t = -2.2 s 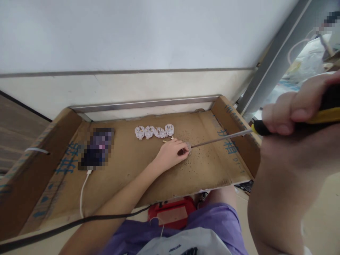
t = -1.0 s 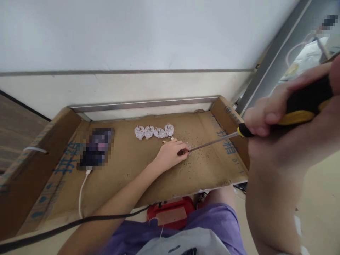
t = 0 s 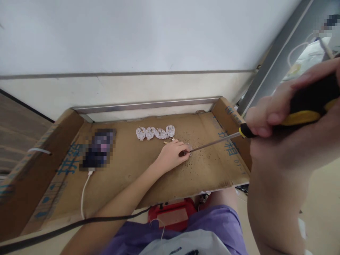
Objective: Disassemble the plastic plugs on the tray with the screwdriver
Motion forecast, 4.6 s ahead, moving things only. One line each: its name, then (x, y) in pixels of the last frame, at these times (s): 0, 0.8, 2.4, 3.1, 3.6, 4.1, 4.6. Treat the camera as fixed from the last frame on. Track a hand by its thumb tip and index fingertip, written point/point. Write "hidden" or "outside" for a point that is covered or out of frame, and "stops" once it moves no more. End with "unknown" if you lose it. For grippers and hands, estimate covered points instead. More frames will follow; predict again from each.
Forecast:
black and yellow screwdriver: (245, 130) (225, 118) (216, 103) (223, 110) (229, 115) (240, 125) (239, 128)

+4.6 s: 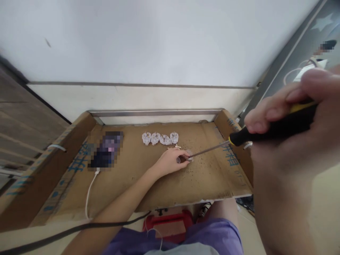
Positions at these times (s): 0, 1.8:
black and yellow screwdriver: (236, 139) (203, 126)
right hand: (298, 77)/(298, 109) (260, 16)/(231, 64)

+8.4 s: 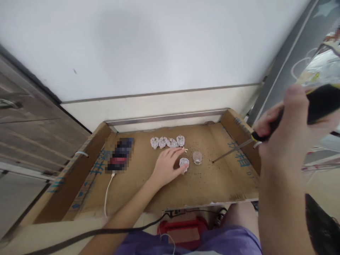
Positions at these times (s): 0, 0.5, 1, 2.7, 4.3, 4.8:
black and yellow screwdriver: (258, 135) (255, 136) (252, 135) (224, 173) (228, 169) (228, 169)
left hand: (185, 163)/(184, 151) (129, 139)/(124, 136) (118, 147)/(116, 141) (184, 165)/(184, 157) (115, 146)/(115, 143) (121, 148)/(118, 143)
right hand: (297, 89)/(307, 101) (282, 93)/(292, 101) (277, 93)/(286, 100) (232, 193)/(243, 185) (197, 154)/(196, 149) (196, 153)/(195, 150)

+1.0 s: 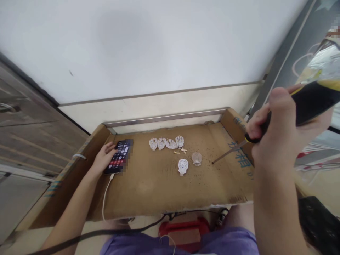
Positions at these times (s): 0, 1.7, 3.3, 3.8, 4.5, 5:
black and yellow screwdriver: (252, 136) (224, 174) (228, 170) stops
clear plastic plug cover: (197, 159) (197, 159) (198, 154) (198, 153) (191, 145) (192, 149)
left hand: (117, 149)/(115, 142) (182, 167)/(183, 158) (113, 147)/(114, 144) (119, 150)/(117, 144) (174, 153)/(179, 152) (173, 151)/(175, 149)
right hand: (278, 92)/(287, 100) (232, 196)/(243, 187) (197, 155)/(195, 150) (195, 154)/(194, 151) (188, 145)/(190, 142) (186, 152)/(189, 144)

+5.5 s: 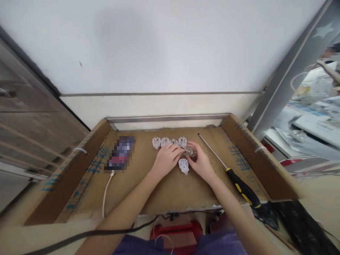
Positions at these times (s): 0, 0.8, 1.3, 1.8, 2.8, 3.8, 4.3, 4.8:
clear plastic plug cover: (191, 152) (191, 151) (195, 148) (197, 148) stops
left hand: (181, 153)/(184, 152) (178, 148)/(181, 143) (135, 146)/(119, 136) (112, 164)/(105, 153) (119, 145)/(111, 141) (116, 146)/(110, 140) (114, 146)/(113, 141) (115, 144)/(113, 141)
right hand: (189, 157)/(188, 143) (189, 155)/(189, 143) (191, 152)/(194, 141) (192, 152)/(194, 141) stops

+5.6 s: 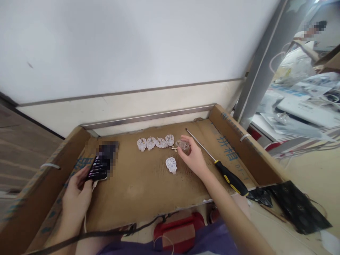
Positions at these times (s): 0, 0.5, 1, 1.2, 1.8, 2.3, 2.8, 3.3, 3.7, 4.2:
clear plastic plug cover: (183, 145) (184, 146) (184, 145) (186, 147) (183, 151) (180, 151) (179, 150) (177, 150) (178, 146) (183, 141)
left hand: (92, 179)/(88, 168) (92, 178)/(88, 167) (108, 165)/(103, 156) (169, 157)/(173, 150) (172, 149)/(173, 148) (170, 152)/(171, 151) (172, 154)/(174, 153) (171, 155)/(172, 155) (174, 150)/(175, 149) (172, 149)/(174, 147)
right hand: (180, 149)/(181, 137) (181, 148)/(182, 138) (183, 150)/(182, 138) (183, 150)/(185, 139) (178, 153)/(181, 145) (178, 154)/(179, 143) (178, 154)/(176, 144) (177, 155)/(173, 146) (178, 150)/(183, 140) (184, 146)/(187, 135)

